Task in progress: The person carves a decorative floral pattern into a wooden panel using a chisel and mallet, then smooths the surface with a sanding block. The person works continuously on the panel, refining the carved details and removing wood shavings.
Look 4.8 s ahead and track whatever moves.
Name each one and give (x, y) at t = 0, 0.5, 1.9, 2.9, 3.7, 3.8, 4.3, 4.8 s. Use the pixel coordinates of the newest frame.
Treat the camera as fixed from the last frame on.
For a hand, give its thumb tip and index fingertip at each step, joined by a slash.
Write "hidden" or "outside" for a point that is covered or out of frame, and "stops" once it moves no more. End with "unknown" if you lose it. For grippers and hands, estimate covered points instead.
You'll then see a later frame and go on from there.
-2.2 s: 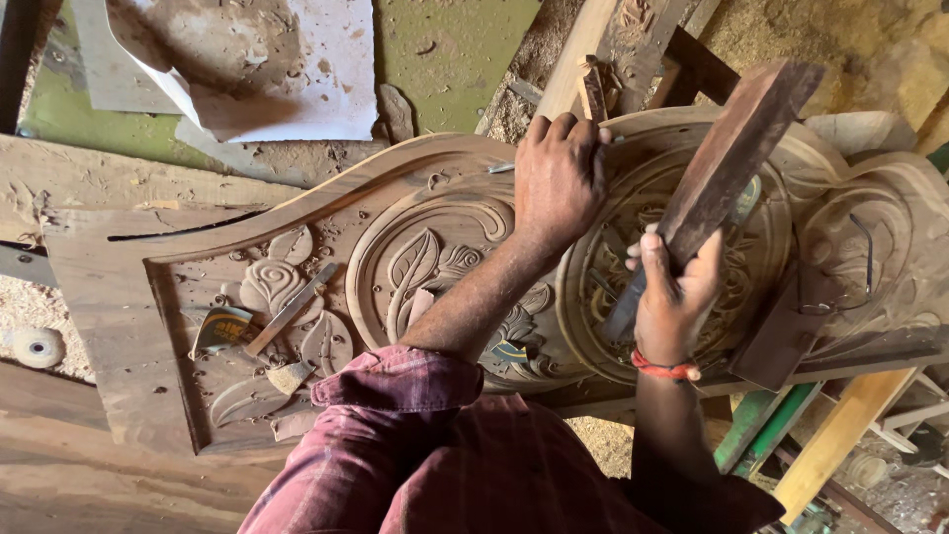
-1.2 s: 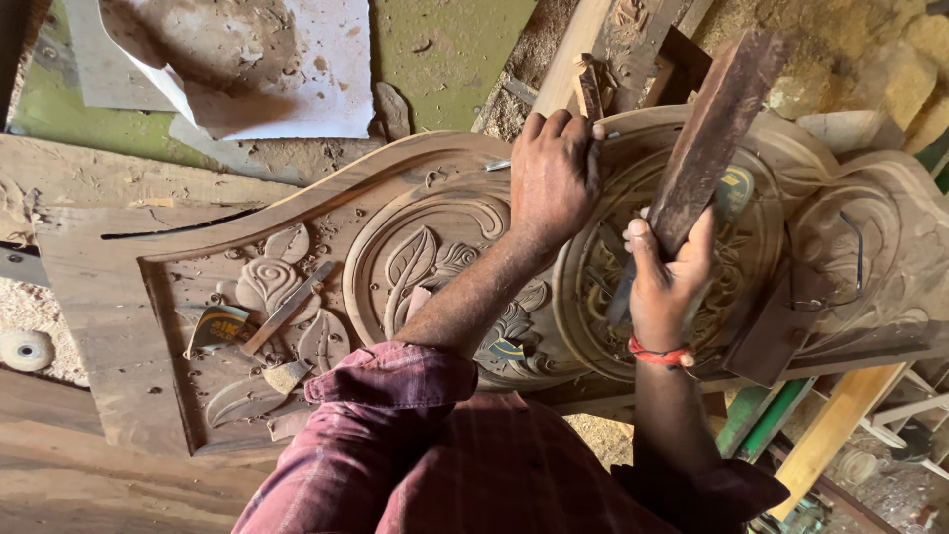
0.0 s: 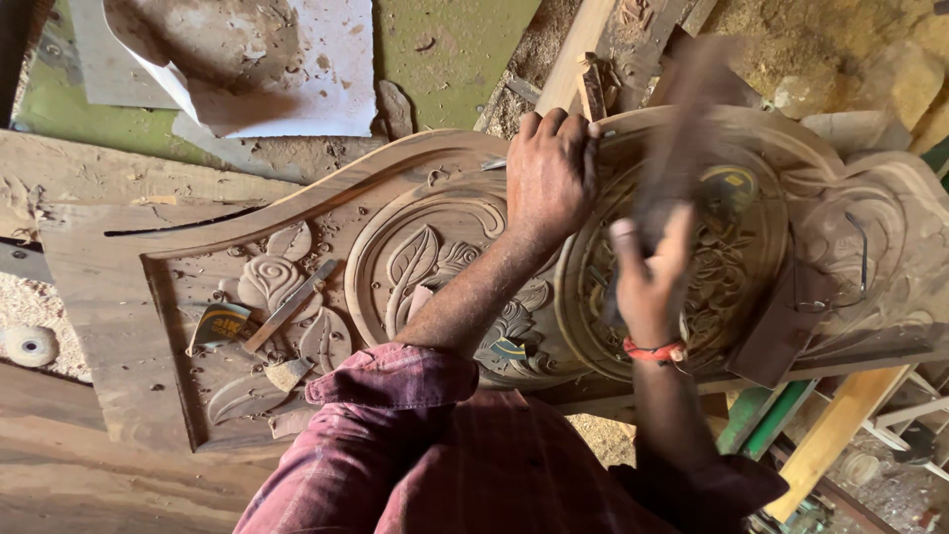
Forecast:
thin steel carving chisel: (549, 150) (545, 149) (535, 145) (521, 144) (509, 140) (508, 138) (503, 139) (495, 139)
long dark wooden mallet bar: (667, 175) (658, 166) (636, 169) (613, 164) (618, 157) (665, 138) (631, 142) (606, 151)
left hand: (596, 129)/(580, 139) (589, 127)/(571, 146) (578, 116)/(564, 131) (565, 111)/(553, 129) (550, 104)/(540, 122) (547, 101)/(537, 120) (544, 102)/(534, 119) (538, 103)/(528, 121)
right hand: (630, 224)/(683, 188) (614, 225)/(655, 177) (604, 223)/(643, 175) (599, 223)/(646, 167) (592, 214)/(638, 162) (630, 201)/(666, 158) (605, 194)/(660, 150) (585, 210)/(625, 150)

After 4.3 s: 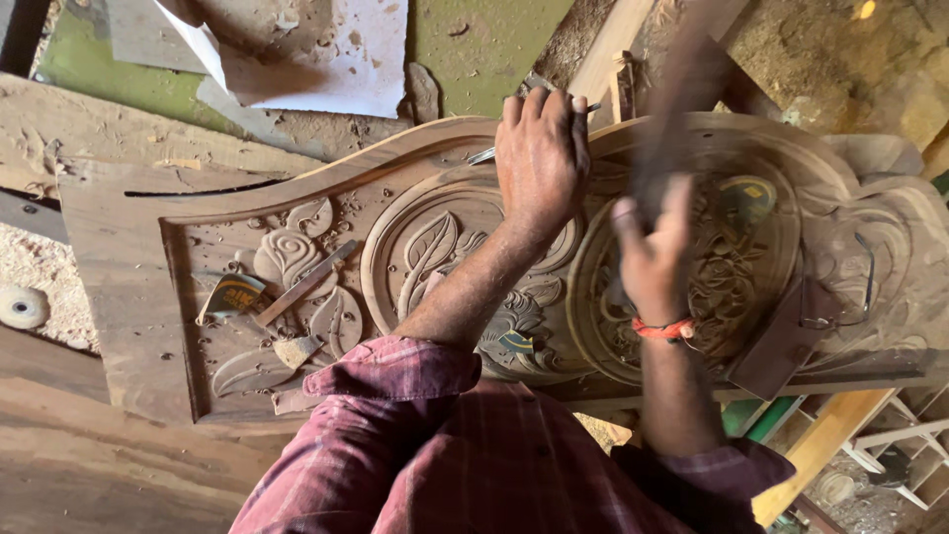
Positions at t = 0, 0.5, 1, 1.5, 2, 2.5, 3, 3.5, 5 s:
thin steel carving chisel: (534, 133) (525, 133) (525, 130) (517, 132) (514, 130) (509, 129) (504, 131) (500, 126) (487, 126)
long dark wooden mallet bar: (663, 148) (635, 156) (701, 133) (613, 155) (654, 138) (683, 122) (611, 145) (671, 118) (653, 110)
left hand: (580, 100)/(567, 117) (573, 100)/(559, 118) (563, 96)/(552, 113) (560, 97)/(550, 115) (556, 93)/(546, 113) (549, 91)/(539, 111) (549, 90)/(539, 107) (544, 84)/(536, 103) (527, 81)/(519, 104)
right hand: (630, 199)/(691, 159) (607, 213)/(654, 156) (656, 193)/(707, 148) (603, 213)/(649, 151) (613, 197)/(645, 150) (643, 181)/(702, 138) (598, 207)/(635, 144) (633, 181)/(667, 127) (621, 167)/(666, 108)

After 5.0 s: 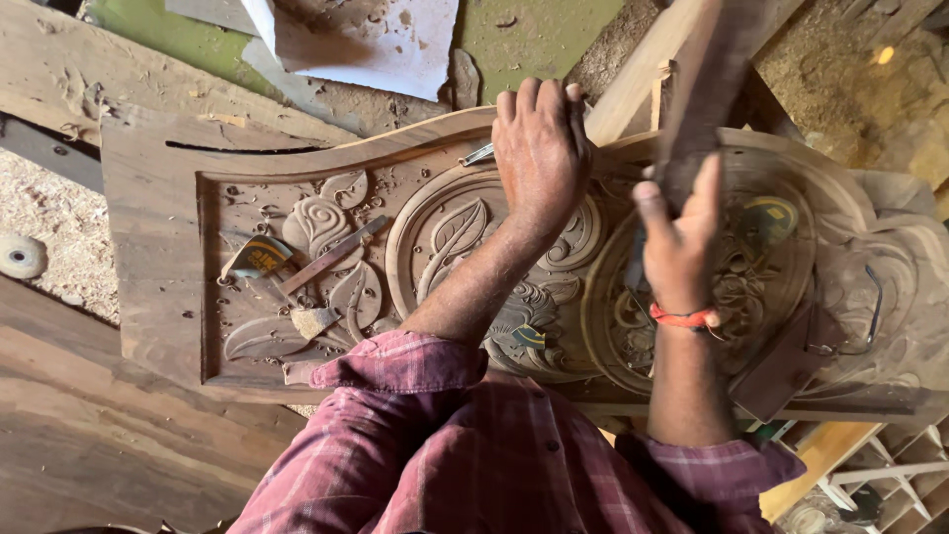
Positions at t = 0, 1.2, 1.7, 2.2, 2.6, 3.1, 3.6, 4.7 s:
thin steel carving chisel: (525, 128) (199, 180) (311, 237) (226, 322) (269, 366) (258, 299) (247, 223) (258, 237)
long dark wooden mallet bar: (691, 133) (718, 291) (651, 374) (637, 341) (657, 326) (659, 322) (678, 335) (779, 355)
pale frayed wooden stick: hidden hidden (714, 337) (714, 337) (714, 337) (714, 337) (714, 337) (716, 306)
dark sanding disc piece with yellow print: (255, 258) (255, 258) (255, 258) (255, 258) (255, 258) (255, 258) hidden (289, 230)
left hand: (572, 87)/(559, 109) (160, 164)/(196, 168) (297, 212)/(312, 184) (221, 333)/(224, 296) (281, 387)/(289, 357) (281, 320)/(292, 294) (253, 249)/(245, 237) (290, 233)/(281, 237)
right hand: (652, 185)/(704, 133) (675, 310)/(692, 280) (616, 375)/(631, 339) (608, 347)/(631, 334) (634, 325)/(682, 307) (636, 336)/(689, 317) (645, 346)/(708, 342) (702, 314)/(722, 312)

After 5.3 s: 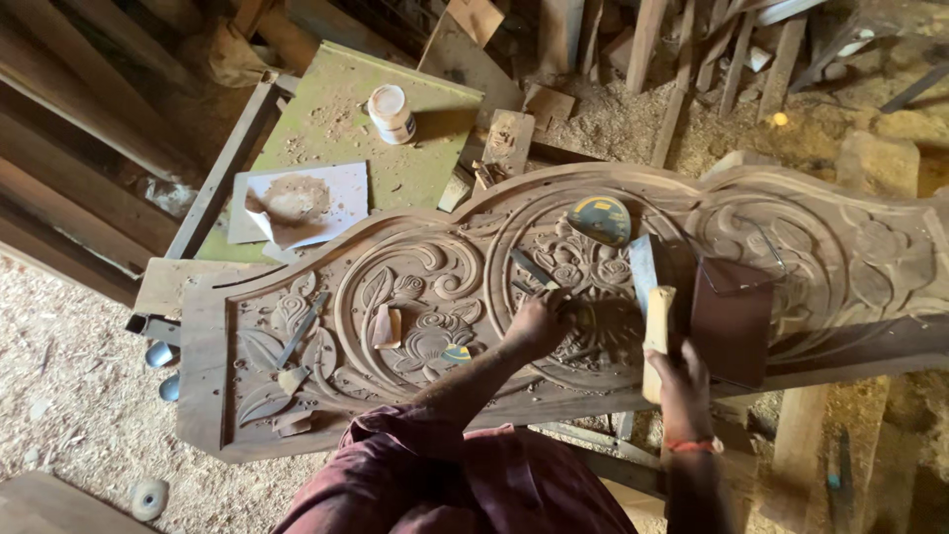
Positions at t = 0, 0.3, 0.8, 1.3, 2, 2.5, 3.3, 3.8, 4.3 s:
pale frayed wooden stick: (657, 344) (645, 354) (618, 326) (654, 341) (630, 348) (664, 345) (610, 300) (611, 344) (615, 370)
flat metal file: (301, 331) (301, 331) (301, 331) (318, 329) hidden hidden (556, 296) stops
curled reddish sandpaper piece: (387, 326) (387, 326) (412, 333) (552, 309) (552, 309) (552, 309) hidden hidden hidden
small green and yellow sanding disc scrap: (457, 353) (457, 353) (457, 353) (457, 353) (464, 353) (519, 318) hidden hidden hidden
small tan sandpaper wedge: (292, 380) (292, 380) (292, 380) (292, 380) (292, 380) (292, 380) (292, 380) (318, 383) hidden
folded pinkish sandpaper strip: (294, 423) (294, 423) (294, 423) (294, 423) (294, 423) (294, 423) (272, 416) hidden hidden
left hand: (569, 311)/(566, 292) (477, 310)/(458, 287) (446, 309)/(452, 298) (337, 320)/(331, 323) (443, 341)/(451, 322) (513, 318)/(513, 315) (272, 419)/(284, 411) (301, 386)/(296, 379) (506, 289)/(512, 264)
right hand: (649, 346)/(667, 331) (638, 362)/(650, 343) (620, 326)/(627, 300) (654, 346)/(646, 339) (623, 348)/(620, 331) (659, 373)/(666, 334) (623, 306)/(614, 301) (608, 346)/(615, 338) (601, 369)/(611, 352)

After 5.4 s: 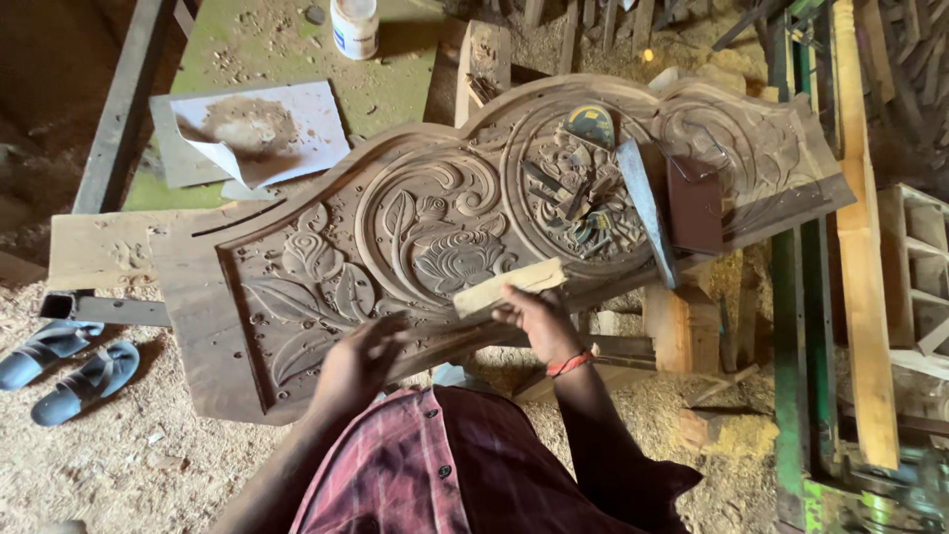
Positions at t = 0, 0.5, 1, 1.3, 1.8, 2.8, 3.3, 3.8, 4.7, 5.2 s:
pale frayed wooden stick: (509, 288) (484, 271) (482, 258) (504, 241) (491, 235) (491, 239) (515, 303) (583, 272) (597, 286) (548, 269)
left hand: (402, 341)/(403, 317) (473, 295)/(484, 292) (485, 254)/(474, 268) (467, 214)/(480, 212) (484, 228)/(481, 230) (472, 227)/(480, 227) (487, 272)/(488, 286) (447, 319)/(446, 296) (437, 315)/(430, 281) (319, 346)/(307, 332)
right hand: (509, 286)/(501, 283) (504, 275)/(495, 275) (500, 249)/(506, 245) (517, 237)/(515, 231) (512, 229)/(520, 231) (512, 250)/(495, 232) (523, 291)/(507, 276) (569, 274)/(563, 262) (575, 277)/(578, 267) (540, 265)/(542, 252)

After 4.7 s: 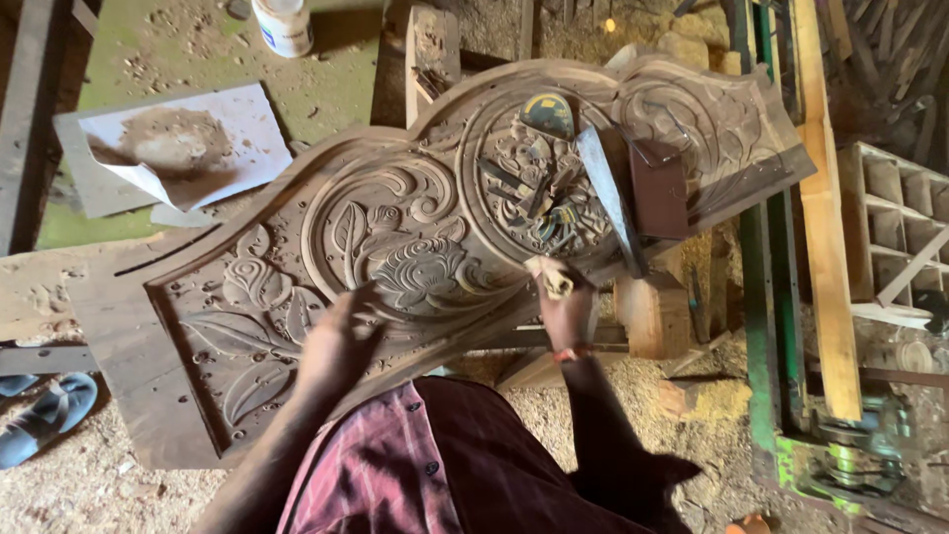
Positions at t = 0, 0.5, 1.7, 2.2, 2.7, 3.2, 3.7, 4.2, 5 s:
pale frayed wooden stick: (552, 277) (500, 264) (451, 205) (462, 175) (452, 174) (409, 168) (325, 185) (364, 157) (360, 165)
left hand: (386, 324)/(375, 289) (260, 369)/(245, 355) (263, 373)/(246, 352) (264, 375)/(247, 354) (284, 364)/(238, 340) (349, 297)/(302, 269) (345, 295)/(295, 267) stops
right hand: (529, 270)/(531, 260) (492, 261)/(493, 248) (442, 205)/(442, 190) (441, 177)/(446, 167) (422, 171)/(430, 171) (395, 174)/(403, 168) (321, 171)/(322, 164) (348, 159)/(352, 153) (339, 188)/(346, 183)

